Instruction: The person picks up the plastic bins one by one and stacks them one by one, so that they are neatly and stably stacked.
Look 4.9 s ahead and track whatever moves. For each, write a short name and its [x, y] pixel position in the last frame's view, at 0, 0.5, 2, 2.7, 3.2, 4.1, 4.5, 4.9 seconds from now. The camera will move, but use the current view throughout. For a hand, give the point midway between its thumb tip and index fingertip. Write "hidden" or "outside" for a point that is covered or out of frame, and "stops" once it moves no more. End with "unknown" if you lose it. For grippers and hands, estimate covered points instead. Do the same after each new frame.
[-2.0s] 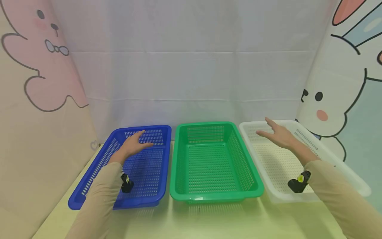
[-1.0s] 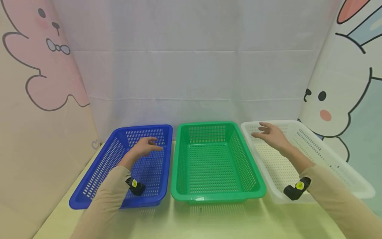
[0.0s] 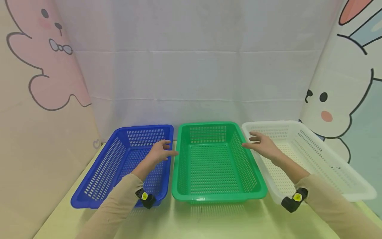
green plastic basket: [214, 163] [214, 163] [213, 164] [211, 161] [210, 160] [208, 147] [201, 145] [193, 141]
left hand: [173, 148] [177, 152] [177, 164] [173, 159] [171, 157] [166, 145] [158, 139] [150, 135]
right hand: [246, 139] [243, 143] [246, 151] [245, 149] [244, 148] [246, 136] [240, 134] [234, 131]

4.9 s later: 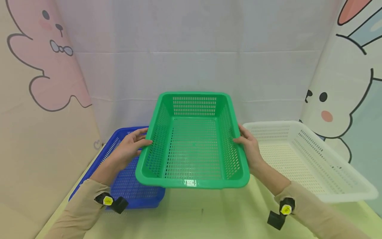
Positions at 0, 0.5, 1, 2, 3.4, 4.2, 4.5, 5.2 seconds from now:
green plastic basket: [193, 141] [185, 141] [175, 138] [149, 136] [129, 144] [131, 155] [132, 157] [132, 160]
left hand: [150, 135] [142, 134] [130, 135] [103, 135] [84, 140] [90, 151] [92, 153] [93, 157]
right hand: [235, 131] [225, 133] [215, 128] [189, 127] [168, 141] [166, 149] [166, 152] [166, 155]

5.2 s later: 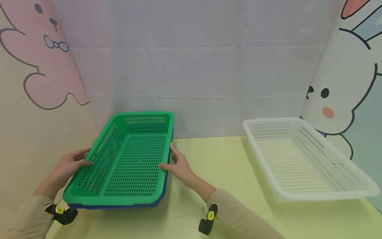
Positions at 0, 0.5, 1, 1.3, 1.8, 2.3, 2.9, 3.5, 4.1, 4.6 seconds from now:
green plastic basket: [131, 159] [131, 162] [131, 162] [132, 163] [132, 164] [131, 164] [133, 164] [137, 163] [141, 163] [145, 162]
blue plastic basket: [119, 207] [119, 207] [119, 207] [119, 207] [119, 207] [119, 207] [119, 206] [125, 205] [131, 205] [137, 205]
left hand: [91, 156] [92, 158] [92, 158] [93, 159] [93, 162] [93, 161] [95, 161] [98, 160] [103, 160] [107, 159]
right hand: [165, 153] [164, 156] [164, 156] [164, 157] [163, 158] [163, 159] [166, 160] [170, 159] [175, 158] [179, 158]

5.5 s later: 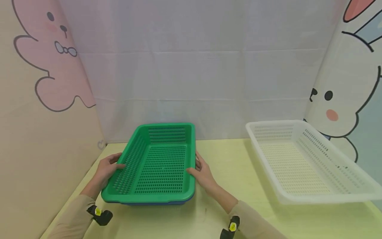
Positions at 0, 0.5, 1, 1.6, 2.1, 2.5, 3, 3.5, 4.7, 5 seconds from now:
left hand: [122, 160] [126, 159] [121, 154] [154, 137] [184, 129] [203, 132] [224, 134] [242, 145] [270, 169] [272, 169]
right hand: [191, 159] [194, 159] [195, 159] [212, 151] [230, 137] [250, 129] [275, 130] [304, 134] [344, 159] [350, 166]

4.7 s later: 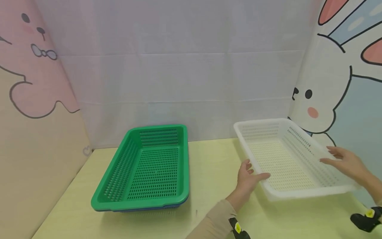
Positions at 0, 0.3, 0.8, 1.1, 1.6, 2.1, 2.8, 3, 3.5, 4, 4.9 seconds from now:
white plastic basket: [282, 159] [282, 159] [282, 159] [279, 159] [267, 155] [258, 152] [241, 148] [238, 145] [227, 142] [216, 132] [191, 130]
left hand: [258, 166] [260, 167] [259, 167] [256, 167] [246, 163] [235, 160] [218, 157] [212, 154] [197, 147] [183, 140] [151, 136]
right hand: [325, 153] [330, 159] [330, 159] [326, 158] [313, 155] [301, 153] [285, 145] [280, 141] [270, 138] [259, 126] [234, 125]

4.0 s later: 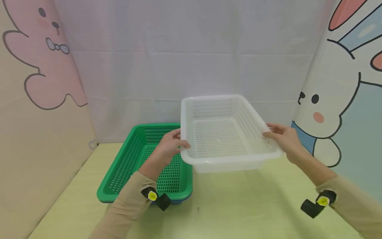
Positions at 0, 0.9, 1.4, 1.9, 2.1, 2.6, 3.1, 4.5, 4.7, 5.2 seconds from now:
white plastic basket: [221, 132] [197, 128] [181, 131] [168, 134] [164, 134] [157, 139] [156, 145] [155, 158] [154, 160] [154, 162]
left hand: [187, 138] [156, 133] [139, 136] [125, 138] [120, 139] [112, 144] [113, 150] [112, 161] [112, 164] [113, 166]
right hand: [263, 128] [239, 126] [221, 133] [208, 135] [203, 135] [194, 140] [192, 147] [188, 159] stops

